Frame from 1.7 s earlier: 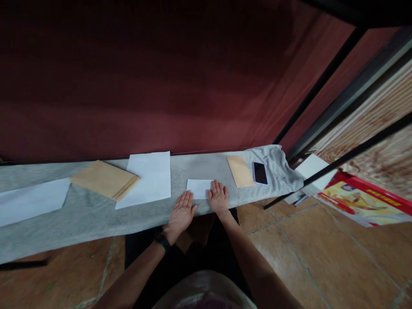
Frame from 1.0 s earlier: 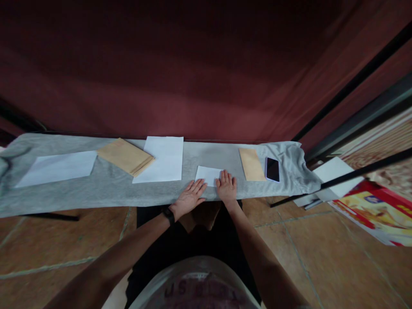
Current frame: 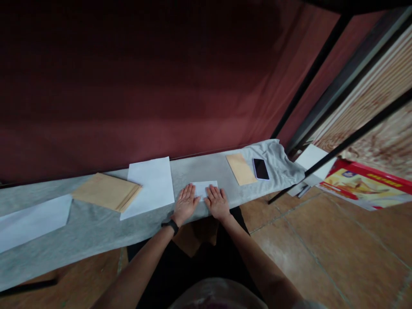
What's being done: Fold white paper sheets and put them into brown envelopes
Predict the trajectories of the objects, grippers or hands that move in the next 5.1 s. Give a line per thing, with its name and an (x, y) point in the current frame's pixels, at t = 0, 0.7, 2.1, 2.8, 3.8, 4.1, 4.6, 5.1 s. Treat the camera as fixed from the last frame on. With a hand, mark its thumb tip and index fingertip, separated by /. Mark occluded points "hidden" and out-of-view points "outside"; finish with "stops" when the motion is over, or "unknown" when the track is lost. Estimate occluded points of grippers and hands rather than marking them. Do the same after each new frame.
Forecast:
left hand: (198, 198)/(194, 187) (198, 201)/(199, 191) (194, 190)/(190, 185) (195, 194)/(196, 187) (203, 200)/(201, 189) (204, 194)/(203, 184) (200, 194)/(199, 184) (200, 194)/(196, 184)

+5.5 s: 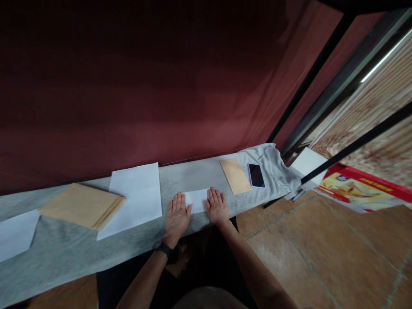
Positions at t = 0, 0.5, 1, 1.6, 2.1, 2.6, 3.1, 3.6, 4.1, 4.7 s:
left hand: (189, 207)/(184, 196) (192, 225)/(191, 210) (189, 226)/(189, 212) (192, 221)/(189, 207) (192, 213)/(186, 201) (183, 203)/(183, 197) (187, 201)/(187, 200) (189, 201)/(187, 197) (183, 204)/(182, 189) (204, 209)/(205, 198)
right hand: (206, 202)/(209, 191) (206, 202)/(209, 191) (186, 212)/(186, 201) (204, 207)/(207, 194) (210, 210)/(213, 197) (206, 213)/(208, 201) (204, 214)/(207, 199) (204, 196)/(196, 196) (214, 202)/(212, 194) (212, 209)/(208, 199)

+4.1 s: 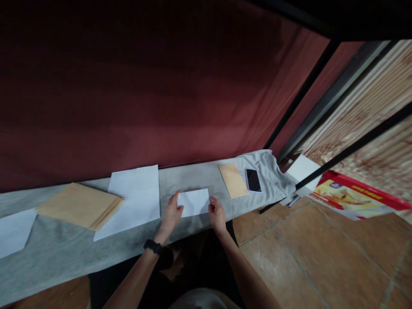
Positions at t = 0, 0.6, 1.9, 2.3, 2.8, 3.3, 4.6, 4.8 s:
left hand: (181, 206)/(180, 192) (202, 212)/(202, 201) (202, 213)/(201, 201) (195, 212)/(193, 200) (206, 206)/(207, 195) (201, 206)/(200, 194) (186, 210)/(182, 199) (187, 209)/(182, 198)
right hand: (212, 205)/(210, 197) (209, 212)/(206, 203) (207, 211)/(205, 200) (206, 219)/(203, 208) (206, 219)/(204, 208) (206, 219)/(204, 207) (204, 205)/(203, 194) (206, 204)/(204, 195)

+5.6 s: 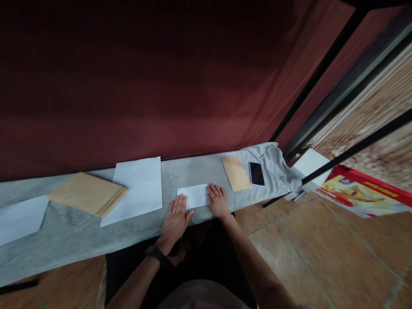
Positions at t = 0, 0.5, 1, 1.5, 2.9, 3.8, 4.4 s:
left hand: (192, 212)/(186, 198) (198, 210)/(198, 197) (205, 201)/(209, 190) (206, 204)/(208, 192) (190, 202)/(188, 190) (184, 191)/(181, 192) (188, 198)/(186, 187)
right hand: (208, 196)/(207, 188) (211, 197)/(209, 188) (209, 209)/(206, 200) (211, 210)/(208, 201) (199, 200)/(203, 188) (190, 217)/(191, 198) (211, 195)/(212, 191)

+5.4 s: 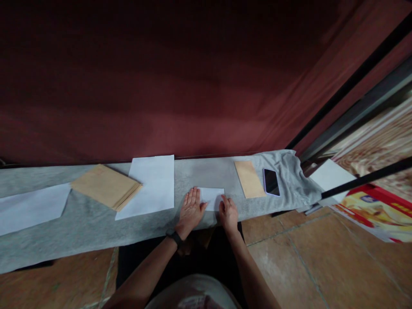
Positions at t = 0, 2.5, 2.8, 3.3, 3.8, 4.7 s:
brown envelope: (106, 186) (107, 183) (176, 191) (174, 189) (159, 183) (162, 183)
left hand: (205, 204)/(199, 190) (124, 199)/(113, 205) (184, 203)/(174, 207) (182, 200)/(173, 205) (175, 194)/(169, 197) (203, 212)/(198, 197)
right hand: (223, 203)/(221, 196) (208, 205)/(210, 193) (211, 202)/(211, 194) (206, 201)/(203, 196) (203, 208)/(204, 198) (220, 207)/(222, 195)

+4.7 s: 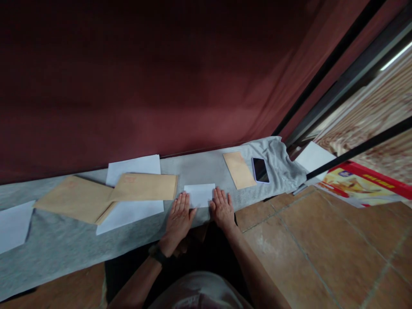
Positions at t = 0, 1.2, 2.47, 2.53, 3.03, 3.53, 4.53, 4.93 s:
folded white paper: (200, 196) (200, 195) (197, 194) (197, 194) (207, 185) (202, 190) stops
left hand: (195, 211)/(189, 196) (194, 213)/(189, 199) (192, 199)/(191, 193) (191, 198)/(191, 193) (192, 192)/(192, 188) unknown
right hand: (212, 202)/(213, 190) (211, 209)/(211, 198) (206, 197)/(209, 185) (204, 200)/(208, 187) (212, 189)/(204, 185) (220, 194)/(224, 182) (216, 204)/(216, 193) (216, 204)/(216, 193)

